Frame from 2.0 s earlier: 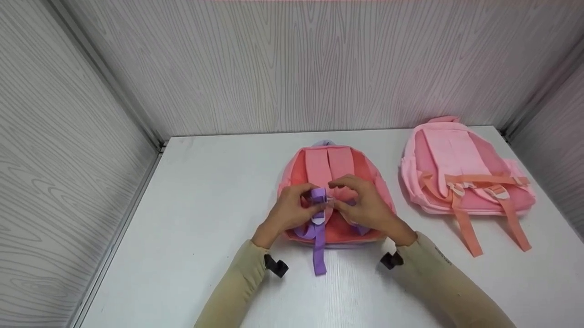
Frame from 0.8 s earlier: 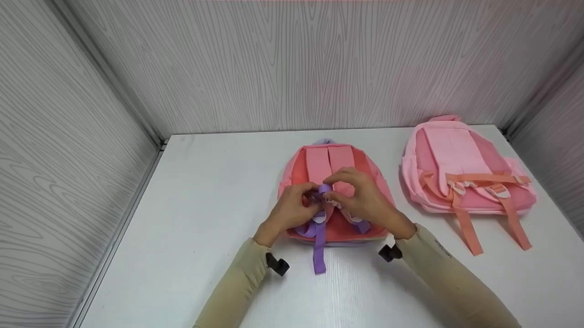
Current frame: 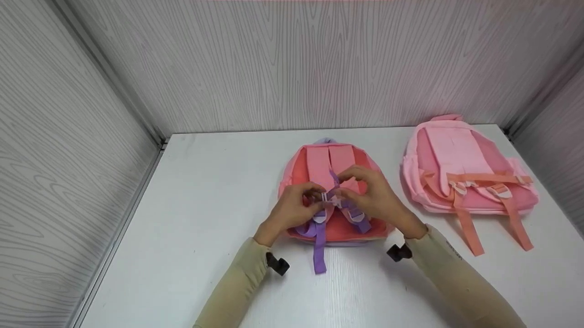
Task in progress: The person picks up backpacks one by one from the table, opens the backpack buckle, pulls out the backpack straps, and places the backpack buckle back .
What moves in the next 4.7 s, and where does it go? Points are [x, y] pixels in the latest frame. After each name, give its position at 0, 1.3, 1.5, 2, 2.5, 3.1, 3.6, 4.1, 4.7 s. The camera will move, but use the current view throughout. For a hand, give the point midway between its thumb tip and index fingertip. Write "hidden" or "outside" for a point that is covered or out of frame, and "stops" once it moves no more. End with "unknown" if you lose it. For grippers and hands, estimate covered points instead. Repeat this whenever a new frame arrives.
purple backpack strap: [333, 190] [347, 188] [348, 187] [350, 189] [351, 190] [354, 192] [360, 192] [365, 193] [366, 195]
small white strap buckle: [324, 197] [324, 197] [324, 198] [326, 196] [328, 196] [338, 194] [348, 193] [359, 194] [375, 193]
left hand: [323, 195] [323, 196] [323, 196] [326, 194] [327, 194] [335, 192] [346, 190] [359, 191] [373, 190]
right hand: [331, 184] [360, 174] [364, 174] [371, 175] [376, 175] [379, 179] [383, 180] [385, 183] [387, 184]

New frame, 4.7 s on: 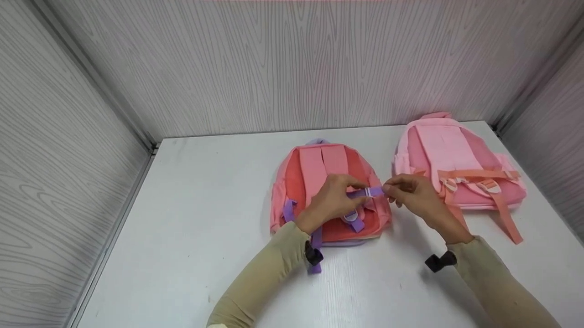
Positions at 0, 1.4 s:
small white strap buckle: [368, 192] [379, 198]
left hand: [365, 189] [377, 194]

